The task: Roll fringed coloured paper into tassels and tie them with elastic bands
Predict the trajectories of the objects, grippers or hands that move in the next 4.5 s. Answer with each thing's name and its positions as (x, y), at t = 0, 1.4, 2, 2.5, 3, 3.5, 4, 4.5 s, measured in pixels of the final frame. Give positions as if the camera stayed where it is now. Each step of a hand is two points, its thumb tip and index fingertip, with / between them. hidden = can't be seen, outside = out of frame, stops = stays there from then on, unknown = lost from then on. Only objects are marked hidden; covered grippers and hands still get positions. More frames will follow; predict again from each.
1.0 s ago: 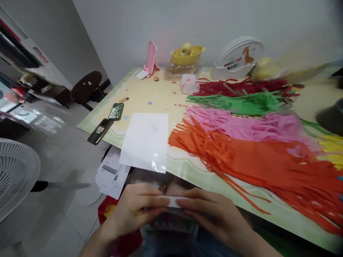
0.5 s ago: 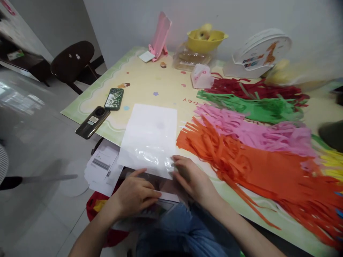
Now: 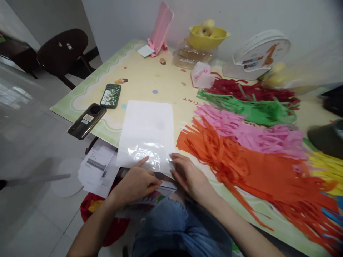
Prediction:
packet with printed tassel picture: (147, 201) (140, 200) (140, 198) (139, 194) (141, 196) (141, 197) (143, 193) (141, 205)
clear plastic bag with white sheet: (147, 136) (149, 132) (149, 129) (149, 127) (151, 126) (150, 126) (149, 126) (154, 126)
left hand: (161, 185)/(162, 187) (152, 178)/(153, 181) (152, 178)/(151, 184) (150, 176)/(150, 181) (149, 175)/(151, 179) (148, 177)/(152, 180) (147, 177)/(152, 179) (149, 187)/(154, 186)
right hand: (174, 169)/(171, 162) (158, 156)/(151, 146) (159, 155)/(153, 151) (164, 149)/(157, 140) (165, 128)/(159, 126) (165, 121)/(159, 116) (164, 121)/(156, 120) (197, 110)/(199, 103)

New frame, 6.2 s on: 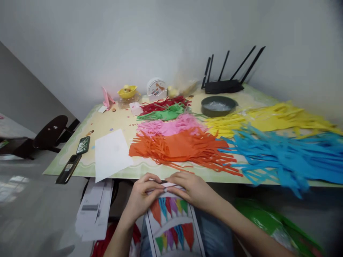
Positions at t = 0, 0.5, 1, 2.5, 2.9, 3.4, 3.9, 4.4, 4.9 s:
orange fringed paper sheet: (180, 146) (180, 146) (177, 144) (170, 113) stops
left hand: (163, 191)/(165, 191) (175, 156)/(178, 146) (167, 143)/(171, 141) (160, 105)/(163, 103) (162, 110)/(166, 93) (164, 106)/(165, 89) (153, 109)/(163, 105) (159, 109)/(165, 111) (162, 103)/(162, 104)

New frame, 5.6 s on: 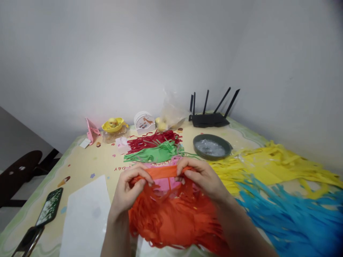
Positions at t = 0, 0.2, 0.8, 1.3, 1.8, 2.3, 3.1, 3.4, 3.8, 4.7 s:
orange fringed paper sheet: (162, 172) (162, 171) (162, 172) (163, 169) (165, 171) (163, 173) (164, 177) (167, 178) (170, 183) (153, 178)
left hand: (146, 179)/(152, 187) (150, 174)/(146, 180) (148, 173)/(151, 177) (153, 173)/(150, 180) (152, 173)/(156, 171) (150, 179)/(158, 182) (157, 176)/(162, 175) (160, 174)/(168, 169) (162, 175)/(167, 172) (150, 163)/(150, 162)
right hand: (179, 171)/(179, 178) (174, 169)/(173, 164) (178, 172)/(173, 174) (177, 168)/(174, 168) (180, 171)/(173, 168) (181, 174)/(173, 180) (178, 186)/(166, 182) (166, 175)/(167, 184) (167, 178)/(165, 183) (198, 144)/(200, 140)

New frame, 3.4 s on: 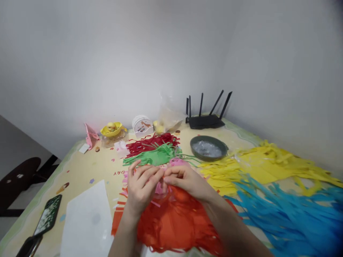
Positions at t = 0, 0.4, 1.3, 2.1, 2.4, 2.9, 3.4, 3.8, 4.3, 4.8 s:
orange fringed paper sheet: (164, 180) (167, 185) (151, 180) (157, 180) (157, 180) (161, 184) (156, 201) outside outside outside
left hand: (157, 177)/(165, 172) (159, 178)/(164, 174) (148, 166)/(148, 166) (159, 169)/(162, 169) (159, 168)/(162, 169) (162, 170)/(165, 170) (158, 183)/(159, 185) (154, 234)/(156, 239) outside outside
right hand: (163, 177)/(164, 187) (164, 180)/(162, 185) (195, 146)/(197, 142) (163, 170)/(162, 168) (164, 168)/(163, 168) (165, 169)/(164, 171) (161, 182)/(159, 181) (157, 233)/(158, 222) outside outside

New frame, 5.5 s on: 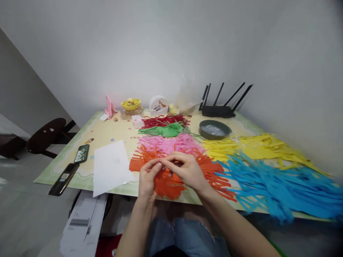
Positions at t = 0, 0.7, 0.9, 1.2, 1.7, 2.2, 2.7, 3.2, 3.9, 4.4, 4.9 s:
orange fringed paper sheet: (166, 182) (162, 176) (155, 171) (99, 159) (98, 168) stops
orange fringed paper sheet: hidden hidden hidden (170, 168) (170, 168) (175, 167) (176, 169) (174, 168) (108, 125) (166, 141) (174, 137)
left hand: (161, 165)/(160, 161) (158, 162)/(155, 166) (146, 161)/(144, 158) (102, 159)/(105, 154) (130, 171)/(132, 167) (174, 176)/(171, 173) (174, 173)/(173, 173) (169, 168)/(170, 169) (98, 127)/(98, 124) (166, 132)/(169, 132) (159, 132)/(169, 129)
right hand: (162, 162)/(161, 166) (160, 153)/(160, 158) (161, 151)/(158, 151) (180, 174)/(176, 170) (186, 175)/(184, 180) (187, 173)/(185, 175) (186, 174)/(184, 174) (180, 175)/(177, 176) (167, 180)/(165, 174) (176, 136)/(169, 132) (190, 129)/(184, 126)

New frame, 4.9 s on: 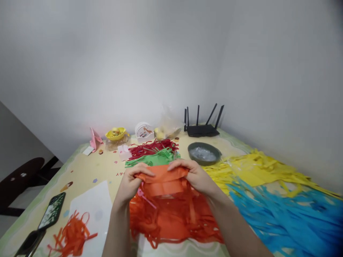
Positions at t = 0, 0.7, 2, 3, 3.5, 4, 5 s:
left hand: (141, 181)/(152, 177) (142, 180)/(148, 178) (157, 176)/(154, 182) (151, 171)/(152, 174) (152, 172)/(146, 180) (152, 171)/(155, 170) (155, 171)/(163, 170)
right hand: (176, 174)/(168, 172) (176, 172)/(177, 180) (172, 175)/(175, 181) (174, 169)/(172, 172) (172, 169)/(170, 171) (174, 168)/(170, 170) (168, 168)/(162, 172)

